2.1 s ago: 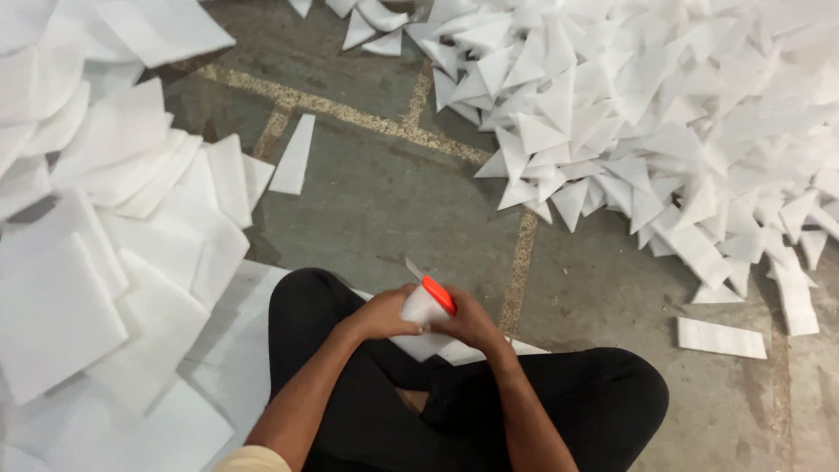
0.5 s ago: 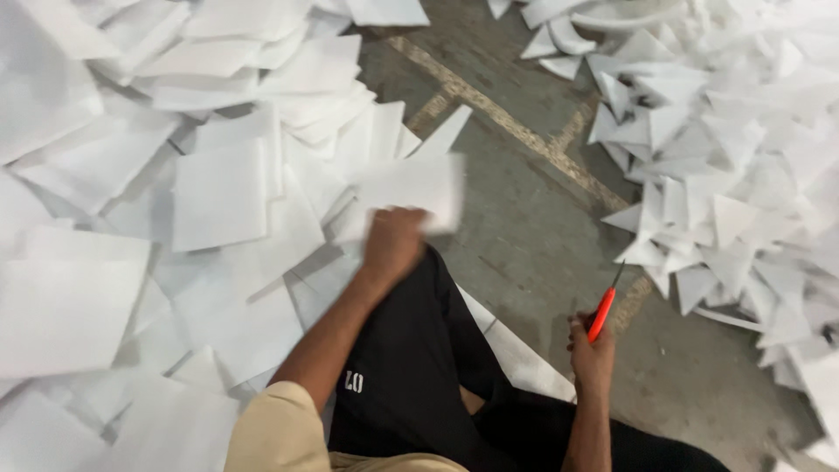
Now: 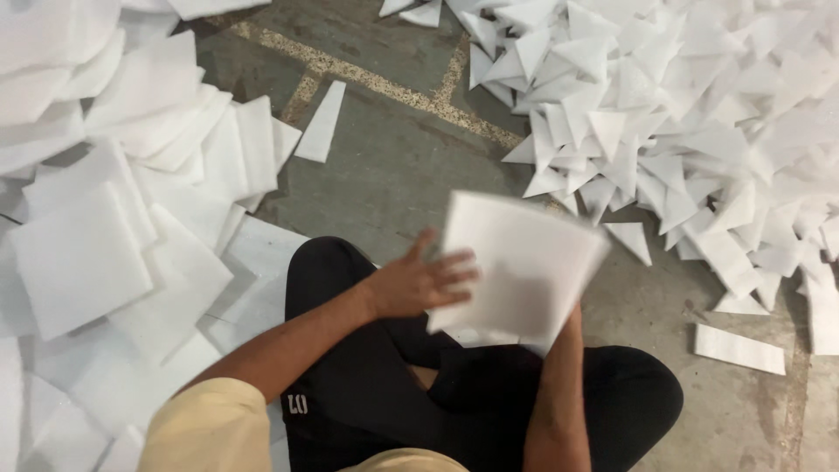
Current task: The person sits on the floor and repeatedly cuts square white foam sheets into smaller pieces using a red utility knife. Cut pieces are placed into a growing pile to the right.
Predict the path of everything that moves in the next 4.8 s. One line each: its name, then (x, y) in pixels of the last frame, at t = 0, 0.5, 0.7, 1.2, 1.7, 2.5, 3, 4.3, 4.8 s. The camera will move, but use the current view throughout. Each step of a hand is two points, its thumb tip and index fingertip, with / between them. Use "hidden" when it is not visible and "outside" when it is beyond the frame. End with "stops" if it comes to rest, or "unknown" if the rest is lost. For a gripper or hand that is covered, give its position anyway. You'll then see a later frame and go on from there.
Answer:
red utility knife: (551, 258) (569, 269) (579, 272) (576, 257) (438, 240) (419, 187) (437, 299) (438, 312) (420, 199)
square white foam sheet: (514, 269) (496, 253) (485, 287) (446, 224) (419, 213) (425, 213) (428, 210) (423, 213) (421, 214)
left hand: (442, 295)/(464, 296) (435, 232)/(417, 202) (452, 241)/(450, 225) (391, 215)/(392, 212) (398, 243)/(403, 197) (408, 235)/(407, 193) (413, 245)/(408, 216) (412, 250)/(402, 201) (414, 249)/(400, 200)
right hand: (575, 266)/(548, 254) (542, 266)/(548, 259) (550, 270)/(540, 268) (547, 255)/(557, 251) (437, 264)/(446, 233) (425, 210)/(424, 188) (443, 327)/(444, 292) (445, 340)/(444, 308) (423, 224)/(425, 197)

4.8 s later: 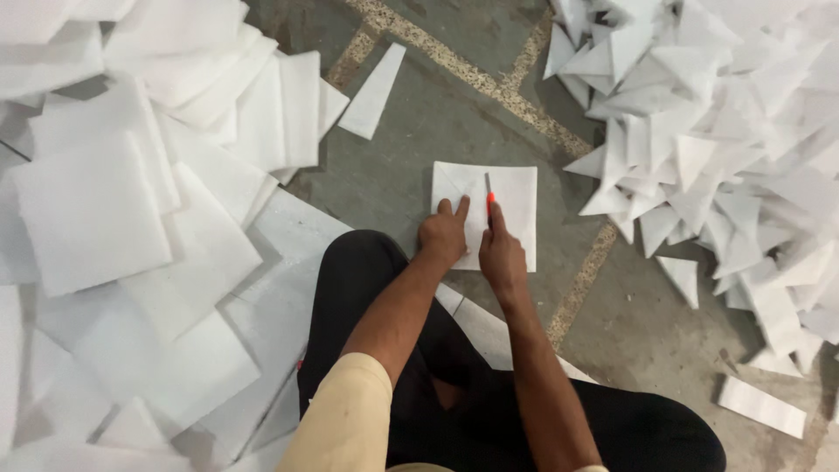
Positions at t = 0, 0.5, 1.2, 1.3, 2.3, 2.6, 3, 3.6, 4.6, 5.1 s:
red utility knife: (490, 203) (489, 262) (496, 257) (495, 226) (501, 321) (548, 287) (578, 276) (557, 271) (534, 271) (551, 276)
square white foam sheet: (484, 216) (484, 217) (487, 212) (487, 214) (496, 214) (525, 246) (525, 251) (507, 257) (511, 261) (517, 269)
left hand: (469, 252)/(463, 196) (469, 252)/(464, 196) (474, 243)/(470, 205) (474, 242)/(475, 192) (480, 241)/(485, 200) (491, 256)/(506, 228) (493, 234)/(481, 198) (491, 238)/(485, 220) (517, 260)/(510, 235) (513, 261)/(519, 230)
right hand: (488, 232)/(496, 201) (491, 290)/(492, 257) (493, 287)/(503, 255) (492, 254)/(502, 223) (498, 348)/(515, 312) (538, 306)/(545, 299) (556, 289)/(556, 288) (533, 280)/(541, 274) (520, 281)/(517, 268) (525, 283)/(524, 277)

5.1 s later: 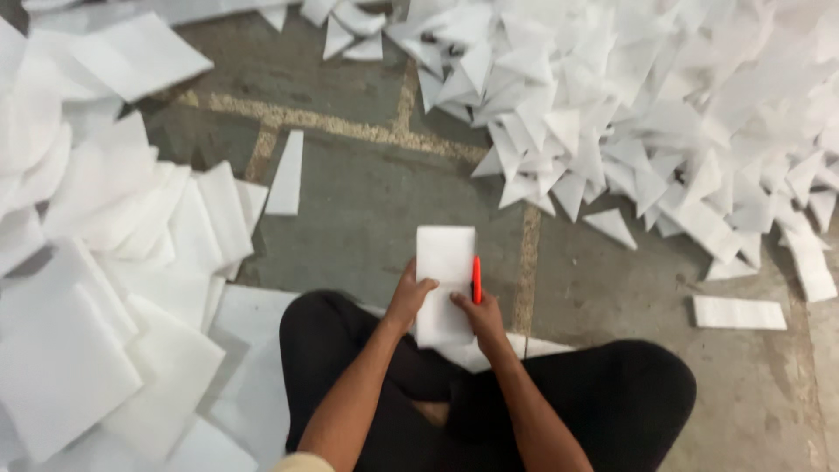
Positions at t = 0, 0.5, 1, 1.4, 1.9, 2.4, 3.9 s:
red utility knife: (476, 278) (456, 303) (461, 305) (528, 290) (583, 283) (527, 278) (391, 224)
square white foam sheet: (444, 285) (421, 287) (438, 323) (419, 290) hidden hidden hidden
square white foam sheet: (225, 212) (225, 212) (225, 212) (225, 212) (225, 212) (225, 212) (400, 247)
left hand: (436, 279)/(433, 251) (410, 266)/(406, 255) (437, 332)/(435, 291) (420, 297)/(405, 269) (566, 249)/(557, 181) (259, 237)/(235, 198) (387, 282)/(373, 228)
right hand: (455, 293)/(457, 288) (441, 316)/(458, 311) (446, 332)/(451, 306) (506, 311)/(521, 297) (564, 290)/(559, 289) (509, 289)/(510, 288) (400, 252)/(392, 220)

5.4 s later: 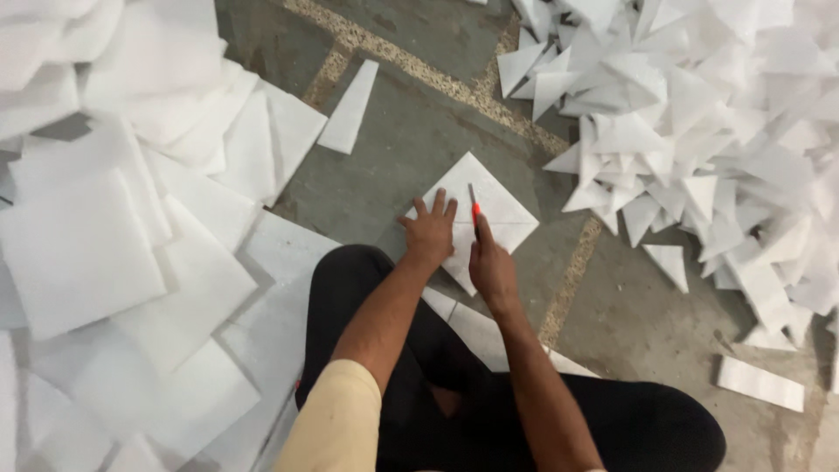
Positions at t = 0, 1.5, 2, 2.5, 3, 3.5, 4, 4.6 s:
red utility knife: (476, 214) (477, 201) (482, 313) (485, 266) (476, 192) (487, 324) (549, 251) (533, 249)
square white foam sheet: (471, 223) (472, 220) (473, 223) (475, 219) (473, 216) (479, 215) (501, 242) (503, 240)
left hand: (452, 253)/(453, 198) (457, 250)/(452, 201) (459, 248)/(454, 202) (459, 249)/(459, 202) (460, 246)/(460, 198) (464, 244)/(460, 201) (469, 225)/(448, 199) (503, 237)/(496, 215)
right hand: (475, 243)/(482, 209) (476, 229)/(481, 199) (484, 340)/(486, 307) (484, 298)/(495, 267) (476, 214)/(482, 186) (491, 355)/(500, 318) (534, 265)/(537, 269) (514, 258)/(511, 244)

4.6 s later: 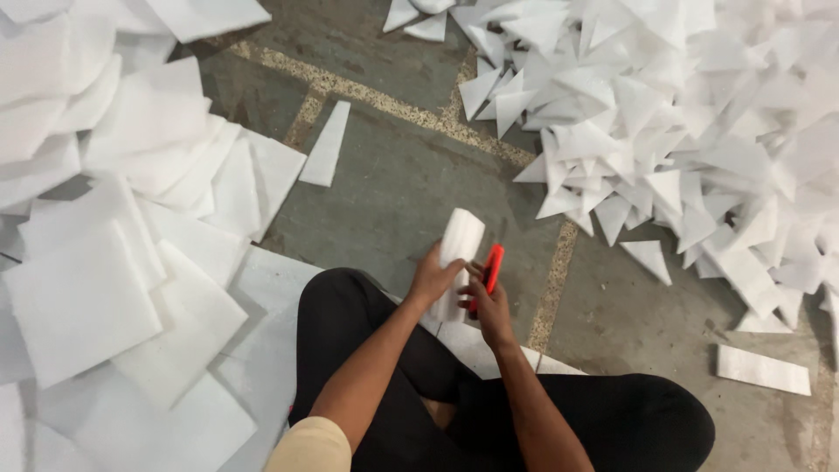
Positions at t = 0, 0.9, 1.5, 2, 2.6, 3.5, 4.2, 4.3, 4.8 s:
red utility knife: (493, 269) (485, 328) (550, 319) (523, 328) (556, 311) (529, 289) (473, 292) (461, 288) (419, 203)
square white foam sheet: (458, 262) (465, 346) (455, 320) (471, 376) hidden hidden hidden hidden hidden
square white foam sheet: (81, 302) (81, 302) (81, 302) (81, 302) (81, 302) (243, 179) (425, 241) stops
left hand: (462, 260)/(455, 241) (458, 356)/(462, 316) (459, 325)/(450, 287) (505, 374)/(508, 341) (373, 218)/(333, 177) (297, 260)/(273, 215) (413, 283)/(408, 226) (411, 283)/(407, 225) (412, 284)/(403, 220)
right hand: (475, 279)/(474, 266) (470, 351)/(494, 311) (529, 339)/(543, 333) (522, 337)/(530, 336) (541, 318)/(543, 321) (516, 313)/(525, 297) (474, 319)/(485, 286) (462, 314)/(469, 279) (423, 231)/(423, 201)

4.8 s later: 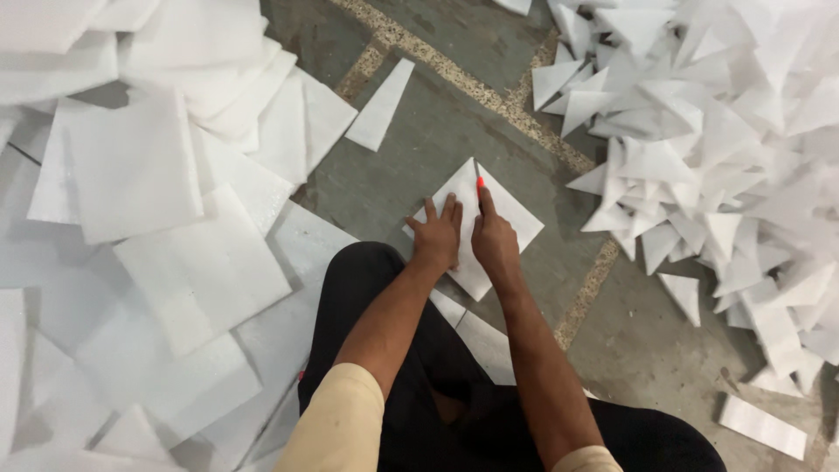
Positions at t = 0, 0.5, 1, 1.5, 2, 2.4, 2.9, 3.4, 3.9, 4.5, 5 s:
red utility knife: (481, 187) (478, 226) (487, 320) (490, 214) (483, 198) (487, 344) (490, 225) (488, 253) (489, 315) (490, 213) (493, 332)
square white foam sheet: (473, 228) (472, 228) (466, 205) (480, 230) (479, 230) (481, 231) (481, 235) (481, 235) (483, 231) (485, 237) (484, 230)
left hand: (452, 269)/(457, 201) (453, 270)/(457, 202) (458, 246)/(456, 223) (458, 265)/(463, 207) (458, 267)/(462, 208) (461, 268)/(462, 214) (464, 267)/(462, 214) (464, 267)/(463, 214) (464, 255)/(463, 238) (465, 262)/(471, 217) (466, 249)/(466, 214)
right hand: (478, 219)/(486, 186) (482, 253)/(483, 225) (489, 353)/(496, 318) (489, 244)/(497, 214) (486, 223)/(488, 196) (492, 377)/(496, 341) (491, 254)/(495, 224) (489, 281)/(494, 251) (489, 350)/(499, 316) (489, 237)/(495, 210) (496, 362)/(507, 330)

